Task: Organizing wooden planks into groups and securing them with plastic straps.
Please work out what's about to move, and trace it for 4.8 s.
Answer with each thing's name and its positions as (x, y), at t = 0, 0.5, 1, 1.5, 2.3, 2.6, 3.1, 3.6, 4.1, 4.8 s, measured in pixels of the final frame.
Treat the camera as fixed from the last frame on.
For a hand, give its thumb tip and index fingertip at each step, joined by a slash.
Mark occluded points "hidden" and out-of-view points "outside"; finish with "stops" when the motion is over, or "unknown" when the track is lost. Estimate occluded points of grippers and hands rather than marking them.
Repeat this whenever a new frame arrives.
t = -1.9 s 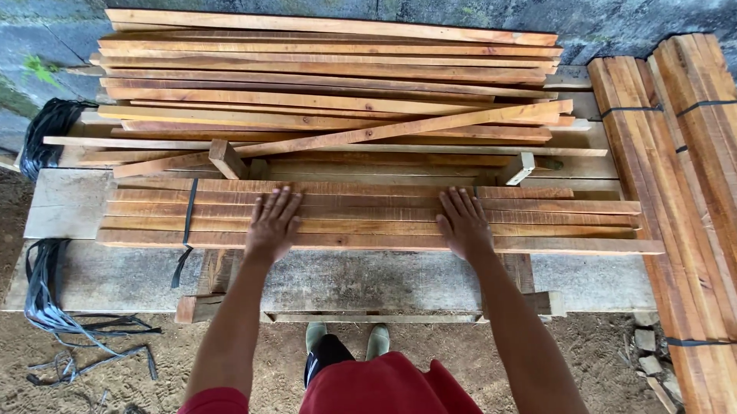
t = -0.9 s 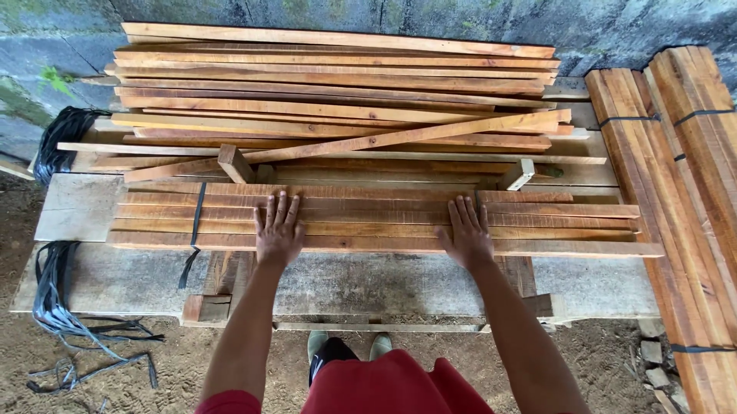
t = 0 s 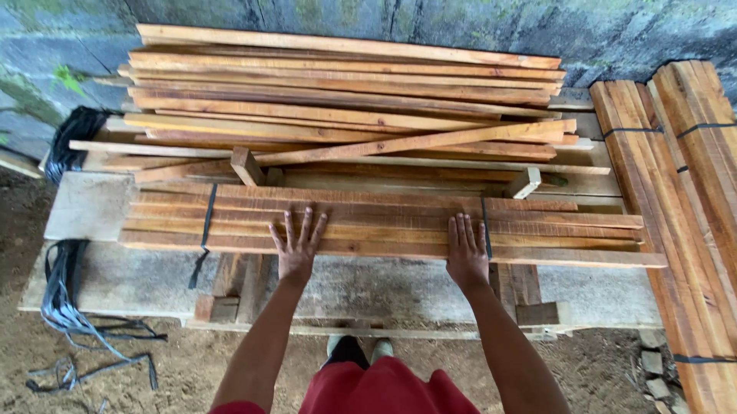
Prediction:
strapped bundle of wooden planks: (385, 225) (385, 225) (385, 225) (388, 236) (395, 198) (391, 194) (390, 190) (386, 191) (390, 190) (375, 191)
left hand: (301, 249)/(324, 217) (312, 250)/(327, 217) (306, 247)/(329, 215) (296, 257)/(330, 216) (331, 216)/(329, 193) (330, 206)/(329, 183) (341, 205)/(341, 177) (339, 201)/(347, 173) (303, 203)/(306, 175) (318, 200)/(308, 172)
right hand: (456, 251)/(452, 217) (458, 246)/(453, 216) (457, 247)/(452, 218) (465, 268)/(456, 228) (447, 222)/(464, 201) (446, 216)/(460, 190) (431, 211)/(441, 181) (424, 210)/(425, 180) (437, 211)/(444, 182) (435, 210)/(439, 179)

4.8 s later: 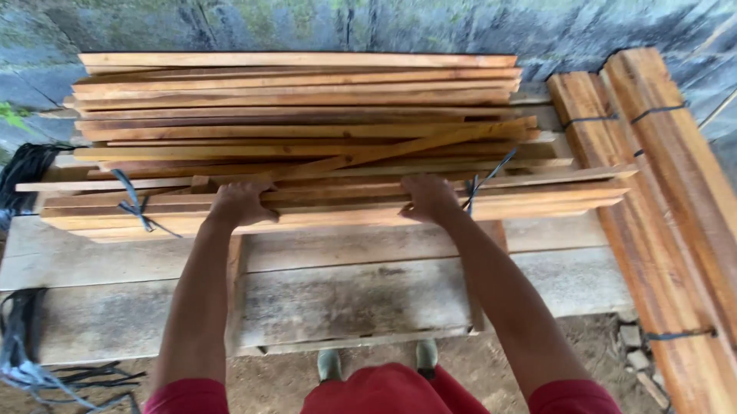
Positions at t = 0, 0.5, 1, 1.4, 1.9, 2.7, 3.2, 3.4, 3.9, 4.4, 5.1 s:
strapped bundle of wooden planks: (339, 204) (355, 203) (336, 205) (338, 206) (338, 205) (337, 204) (351, 202) (364, 197) (359, 199) stops
left hand: (281, 219)/(268, 190) (359, 220)/(345, 186) (431, 215)/(430, 181) (430, 214)/(428, 183) (432, 212)/(427, 186) (438, 211)/(434, 182) (370, 209)/(362, 184) (315, 212)/(305, 187) (301, 214)/(283, 192) (302, 213)/(283, 188) (296, 215)/(289, 191)
right hand: (404, 214)/(404, 182) (459, 215)/(450, 179) (537, 205)/(537, 174) (530, 205)/(537, 182) (533, 204)/(523, 175) (532, 202)/(539, 160) (454, 159)/(461, 145) (395, 206)/(400, 168) (359, 211)/(375, 187) (362, 211)/(381, 190) (342, 217)/(352, 186)

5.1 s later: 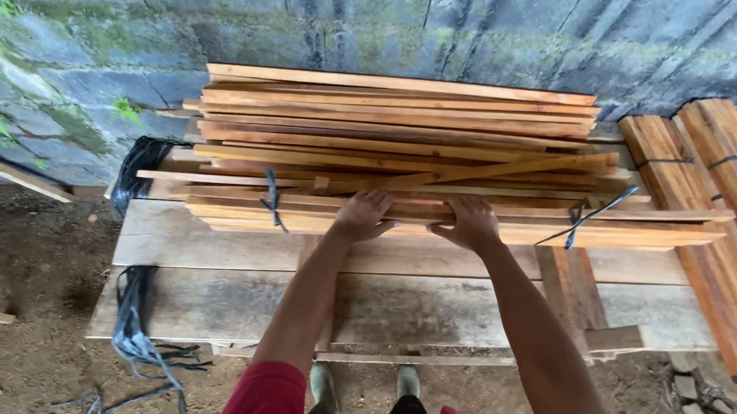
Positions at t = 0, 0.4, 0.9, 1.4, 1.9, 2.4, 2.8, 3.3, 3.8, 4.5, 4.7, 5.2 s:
strapped bundle of wooden planks: (451, 221) (448, 227) (441, 229) (440, 219) (434, 216) (439, 219) (441, 217) (443, 220) (444, 218) (443, 219) (443, 224) (445, 263)
left hand: (394, 224)/(392, 202) (326, 228)/(342, 208) (207, 180)/(196, 170) (188, 190)/(206, 185) (186, 199)/(203, 199) (185, 193)/(199, 196) (208, 181)/(211, 173) (399, 224)/(391, 188) (400, 228)/(382, 203) (382, 226)/(379, 200) (380, 232)/(379, 208) (372, 274)/(378, 256)
right hand: (433, 232)/(447, 204) (374, 226)/(383, 196) (285, 233)/(285, 176) (272, 224)/(279, 189) (272, 222)/(282, 196) (273, 216)/(278, 192) (315, 214)/(295, 189) (476, 231)/(474, 201) (492, 234)/(489, 199) (492, 232)/(497, 219) (492, 241)/(495, 222) (498, 278)/(500, 262)

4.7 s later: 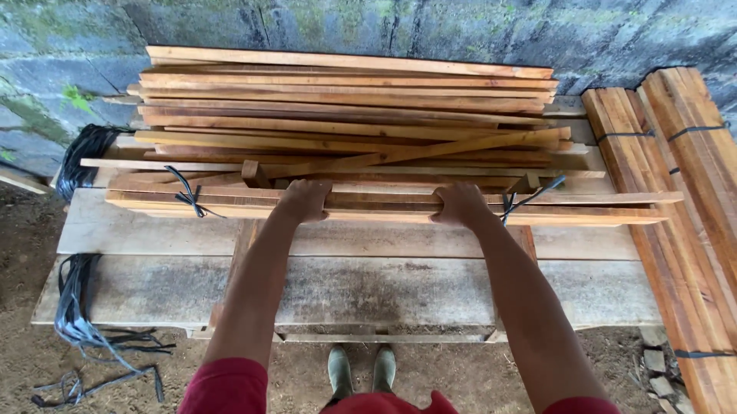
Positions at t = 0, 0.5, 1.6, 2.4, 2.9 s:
strapped bundle of wooden planks: (386, 205) (386, 244) stops
left hand: (325, 215)/(324, 191) (314, 257)/(320, 239) (327, 266)/(312, 231) (333, 279)/(318, 233) (309, 281)/(316, 283)
right hand: (433, 221)/(438, 201) (438, 257)/(442, 241) (421, 276)/(436, 233) (422, 272)/(436, 235) (432, 206)/(436, 208)

